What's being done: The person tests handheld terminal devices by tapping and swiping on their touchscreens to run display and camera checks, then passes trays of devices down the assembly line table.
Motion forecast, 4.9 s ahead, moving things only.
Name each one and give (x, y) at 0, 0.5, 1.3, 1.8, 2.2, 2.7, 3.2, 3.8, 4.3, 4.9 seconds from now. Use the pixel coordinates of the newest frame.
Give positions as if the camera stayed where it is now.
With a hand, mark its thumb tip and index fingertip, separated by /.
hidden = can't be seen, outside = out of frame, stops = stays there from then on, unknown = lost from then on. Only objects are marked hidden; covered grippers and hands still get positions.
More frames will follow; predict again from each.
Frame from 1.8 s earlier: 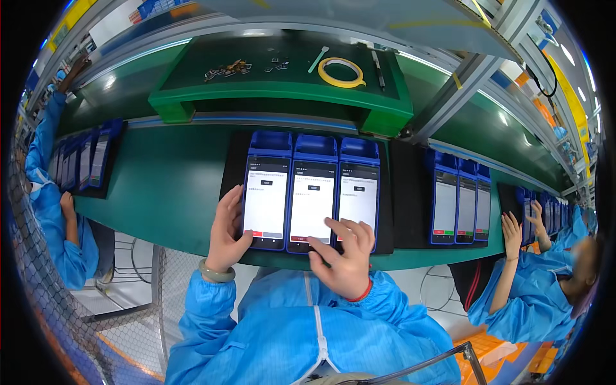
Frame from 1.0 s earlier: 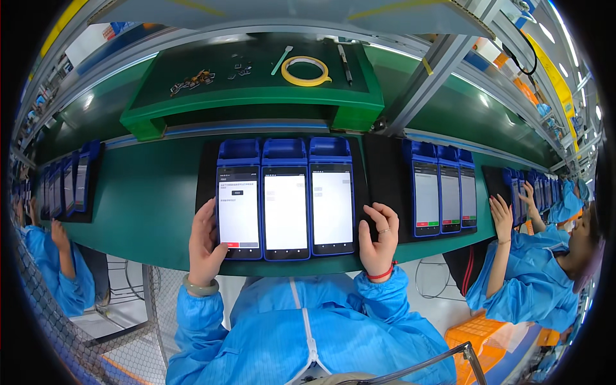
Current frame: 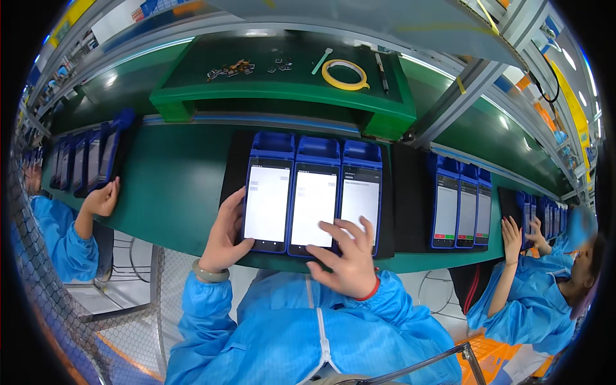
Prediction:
left hand: (250, 242)/(243, 188) (239, 245)/(238, 187) (264, 235)/(244, 187) (257, 235)/(242, 187) (252, 240)/(239, 186) (246, 242)/(236, 186) (244, 219)/(243, 181) (253, 183)/(267, 170) (229, 220)/(244, 202) (266, 256)/(284, 243)
right hand: (314, 265)/(312, 250) (389, 251)/(397, 237) (382, 256)/(385, 245) (344, 258)/(345, 246) (380, 252)/(383, 240) (384, 251)/(387, 240) (382, 240)/(384, 226) (331, 193)/(323, 175) (342, 237)/(333, 221) (314, 258)/(299, 245)

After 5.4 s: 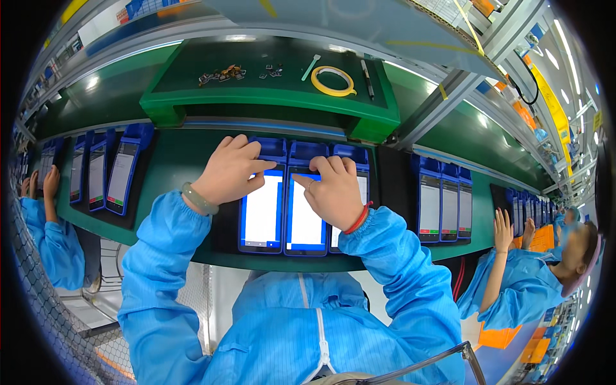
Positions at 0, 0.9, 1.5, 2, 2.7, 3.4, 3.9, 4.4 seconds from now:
left hand: (258, 174)/(269, 165) (259, 188)/(268, 176) (250, 215)/(259, 205) (251, 216)/(256, 208) (241, 244)/(249, 235) (257, 219)/(265, 207) (231, 224)/(237, 216) (221, 224)/(226, 214)
right hand: (310, 185)/(299, 174) (316, 193)/(306, 181) (323, 223)/(308, 212) (325, 221)/(312, 211) (334, 242)/(322, 233) (323, 222)/(313, 209) (333, 239)/(319, 228) (332, 250)/(321, 244)

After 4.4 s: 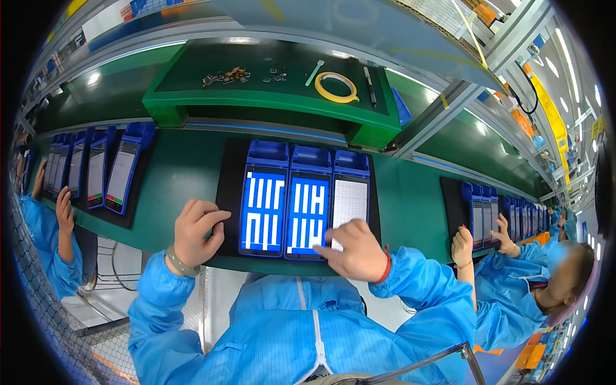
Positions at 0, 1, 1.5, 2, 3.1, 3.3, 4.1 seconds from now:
left hand: (220, 227)/(226, 217) (221, 230)/(210, 209) (219, 232)/(211, 212) (220, 233)/(211, 214) (220, 233)/(209, 214) (218, 233)/(208, 213) (156, 213)/(160, 193)
right hand: (331, 254)/(319, 248) (301, 188)/(286, 181) (274, 182)/(258, 172) (281, 231)/(264, 229) (302, 244)/(288, 242) (337, 241)/(325, 237) (378, 238)/(375, 223)

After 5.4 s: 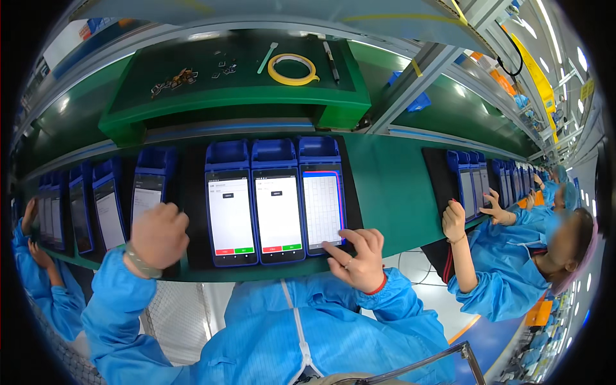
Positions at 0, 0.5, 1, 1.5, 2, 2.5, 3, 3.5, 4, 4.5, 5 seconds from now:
blue handheld terminal: (231, 204) (231, 204) (231, 204) (231, 204) (231, 204) (231, 204) (231, 204) (321, 197) (369, 193) (362, 193) (362, 193)
blue handheld terminal: (278, 201) (278, 201) (278, 201) (278, 201) (278, 201) (278, 201) (278, 201) (365, 195) (403, 190) (397, 191) (397, 191)
blue handheld terminal: (322, 196) (322, 196) (322, 196) (322, 196) (322, 196) (322, 196) (322, 196) (401, 189) (429, 188) stops
blue handheld terminal: (150, 193) (150, 193) (150, 193) (150, 193) (150, 193) (174, 204) (216, 196) (254, 196) (283, 195) (273, 196) (276, 197)
blue handheld terminal: (110, 205) (110, 205) (110, 205) (110, 205) (110, 205) (121, 216) (142, 213) (170, 214) (208, 208) (214, 205) (217, 205)
blue handheld terminal: (81, 209) (82, 213) (81, 210) (81, 210) (81, 216) (87, 218) (100, 214) (117, 215) (139, 212) (160, 210) (168, 208)
black foam tray: (195, 205) (195, 205) (195, 205) (195, 205) (195, 205) (195, 205) (195, 205) (283, 199) (337, 194) (328, 193) (328, 193)
black foam tray: (178, 197) (178, 197) (178, 197) (178, 197) (178, 197) (197, 207) (240, 200) (282, 198) (323, 195) (312, 195) (313, 193)
left hand: (170, 232)/(172, 224) (65, 205)/(68, 207) (66, 199)/(69, 202) (62, 191)/(64, 187) (60, 202)/(75, 208) (66, 209)/(74, 207) (78, 205)/(87, 203) (92, 203)/(105, 201) (105, 200)/(127, 195) (122, 178)/(140, 162) (132, 175)/(150, 157)
right hand: (334, 258)/(330, 244) (322, 192)/(315, 181) (332, 248)/(321, 238) (334, 189)/(326, 179) (346, 239)/(337, 228) (353, 194)/(349, 180) (385, 215)/(382, 205) (427, 212)/(422, 207) (396, 240)/(393, 229) (288, 253)/(278, 235) (285, 238)/(284, 212)

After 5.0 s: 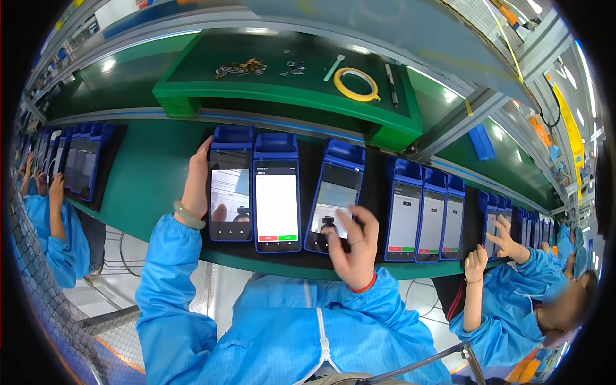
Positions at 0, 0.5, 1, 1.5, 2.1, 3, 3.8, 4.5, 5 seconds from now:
blue handheld terminal: (231, 186) (246, 182) (243, 184) stops
right hand: (333, 235)/(340, 212) (345, 177)/(347, 163) (340, 246)/(354, 223) (392, 254)/(403, 242) (391, 258)/(398, 248) (429, 265)/(431, 258) (435, 260)/(440, 252) (442, 261)/(455, 251) (446, 260)/(458, 250)

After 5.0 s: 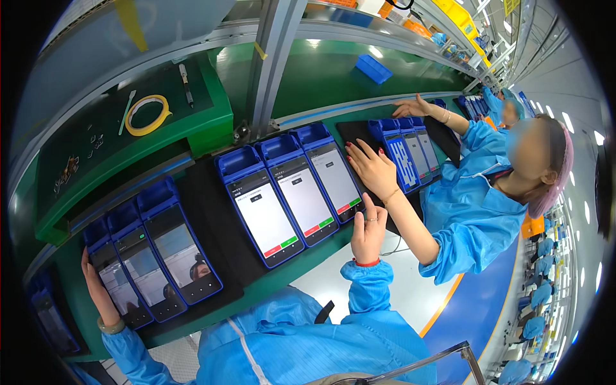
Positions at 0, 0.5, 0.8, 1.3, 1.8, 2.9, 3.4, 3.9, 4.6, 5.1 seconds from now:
left hand: (87, 265)/(88, 246) (88, 265)/(88, 245) (89, 264)/(89, 244) (89, 265)/(88, 245) (88, 264)/(89, 244) (78, 291)/(75, 263) (105, 291)/(90, 260) (146, 322)/(108, 275) stops
right hand: (358, 214)/(366, 195) (362, 214)/(376, 199) (356, 217)/(373, 202) (351, 216)/(356, 201) (303, 255)/(303, 235) (282, 289)/(291, 261) (242, 297)/(236, 282) (193, 324)/(178, 308) (223, 299)/(214, 287) (227, 296)/(217, 289)

